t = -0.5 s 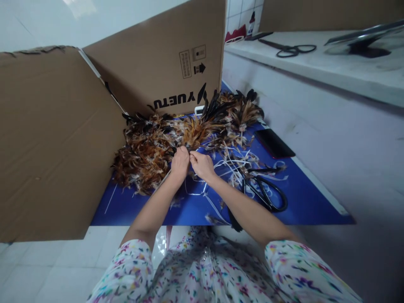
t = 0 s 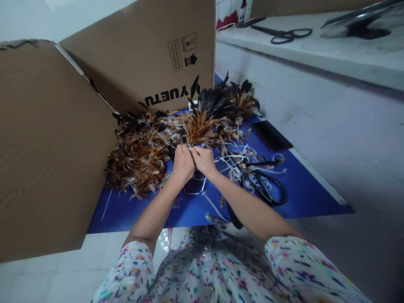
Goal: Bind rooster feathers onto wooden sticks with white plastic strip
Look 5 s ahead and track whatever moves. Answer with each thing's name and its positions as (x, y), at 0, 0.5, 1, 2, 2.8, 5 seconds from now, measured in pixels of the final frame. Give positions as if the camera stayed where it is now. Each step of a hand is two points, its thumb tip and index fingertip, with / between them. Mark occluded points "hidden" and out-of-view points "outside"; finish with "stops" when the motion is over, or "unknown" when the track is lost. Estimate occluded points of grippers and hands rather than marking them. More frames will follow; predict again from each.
feather bundle on wooden stick: (191, 145) (191, 147) (191, 149) (191, 152) (190, 159) (190, 162)
white plastic strip: (220, 164) (222, 165) (223, 165) (221, 166) (222, 166) (212, 186)
left hand: (190, 151)/(188, 149) (183, 146)/(186, 148) (186, 152)/(187, 150) (184, 154)/(186, 151) (190, 159)/(188, 159) (187, 161)/(183, 159)
right hand: (190, 147)/(193, 158) (193, 148)/(194, 155) (191, 152)/(195, 160) (189, 154)/(192, 162) (189, 161)/(195, 167) unknown

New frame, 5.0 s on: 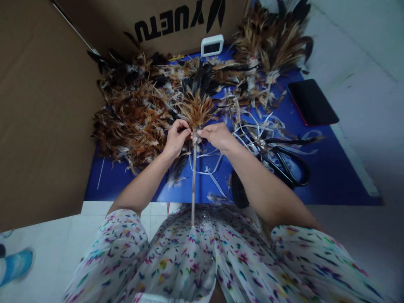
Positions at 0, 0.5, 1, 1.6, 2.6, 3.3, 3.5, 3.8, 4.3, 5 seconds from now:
left hand: (191, 130)/(186, 127) (197, 132)/(193, 133) (198, 132)/(195, 132) (200, 133)/(198, 135) (200, 132)/(200, 133) (198, 135)/(202, 135) (200, 135)/(203, 134) (202, 134)/(201, 135) (201, 135)/(201, 136) (203, 133)/(196, 134)

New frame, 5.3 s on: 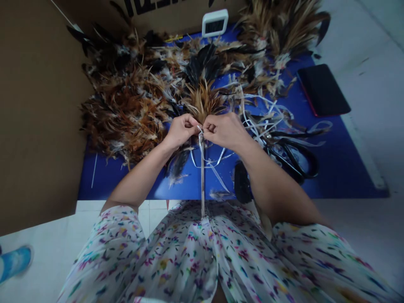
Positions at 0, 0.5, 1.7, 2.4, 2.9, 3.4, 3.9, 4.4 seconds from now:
left hand: (208, 129)/(195, 127) (201, 130)/(196, 127) (195, 134)/(199, 129) (197, 134)/(198, 130) (197, 135)/(198, 132) (194, 130)/(200, 126) (196, 132)/(202, 131) (198, 131)/(202, 131)
right hand: (207, 131)/(204, 132) (208, 126)/(200, 126) (204, 124)/(198, 123) (208, 125)/(202, 116) (205, 124)/(199, 124) (206, 125)/(201, 125) (215, 116)/(206, 112) (205, 122)/(195, 123)

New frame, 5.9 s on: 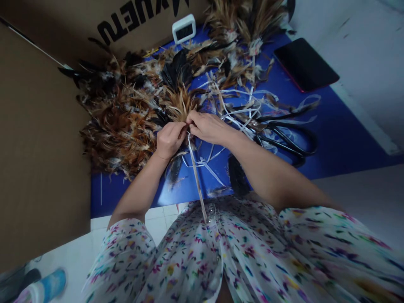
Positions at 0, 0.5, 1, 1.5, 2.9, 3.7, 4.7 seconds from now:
right hand: (193, 126)/(187, 124) (193, 124)/(188, 122) (195, 125)/(186, 125) (192, 128)/(184, 126) (199, 123)/(195, 123) (193, 121)/(195, 118) (195, 115)/(197, 119)

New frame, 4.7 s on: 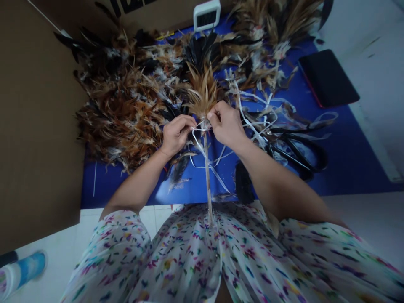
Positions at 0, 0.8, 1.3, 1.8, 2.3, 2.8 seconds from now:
feather bundle on wooden stick: (205, 124) (201, 122) (200, 123) (198, 122) (188, 112) (189, 112)
left hand: (195, 125)/(195, 130) (201, 124)/(196, 123) (199, 122)/(193, 122) (199, 119)/(189, 116) (190, 110)/(174, 106) (193, 110)/(177, 110)
right hand: (208, 113)/(209, 117) (203, 116)/(206, 117) (199, 115)/(205, 118) (197, 113)/(205, 116) (191, 134)/(197, 120) (201, 133)/(202, 127)

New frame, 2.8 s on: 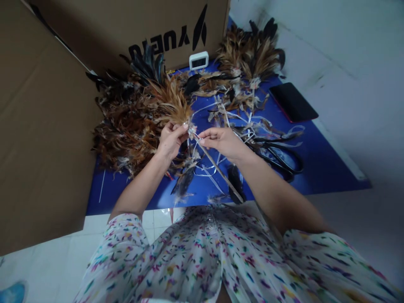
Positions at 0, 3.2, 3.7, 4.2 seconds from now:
feather bundle on wooden stick: (188, 126) (164, 113) (162, 112) (167, 114)
large black-handled scissors: (268, 151) (262, 163) (265, 160) (269, 156)
white plastic strip: (217, 159) (213, 142) (218, 144) (219, 150)
left hand: (191, 125)/(179, 125) (165, 111)/(157, 112) (163, 110)/(156, 110) (169, 113)/(161, 112)
right hand: (198, 142)/(198, 138) (268, 191)/(252, 153) unknown

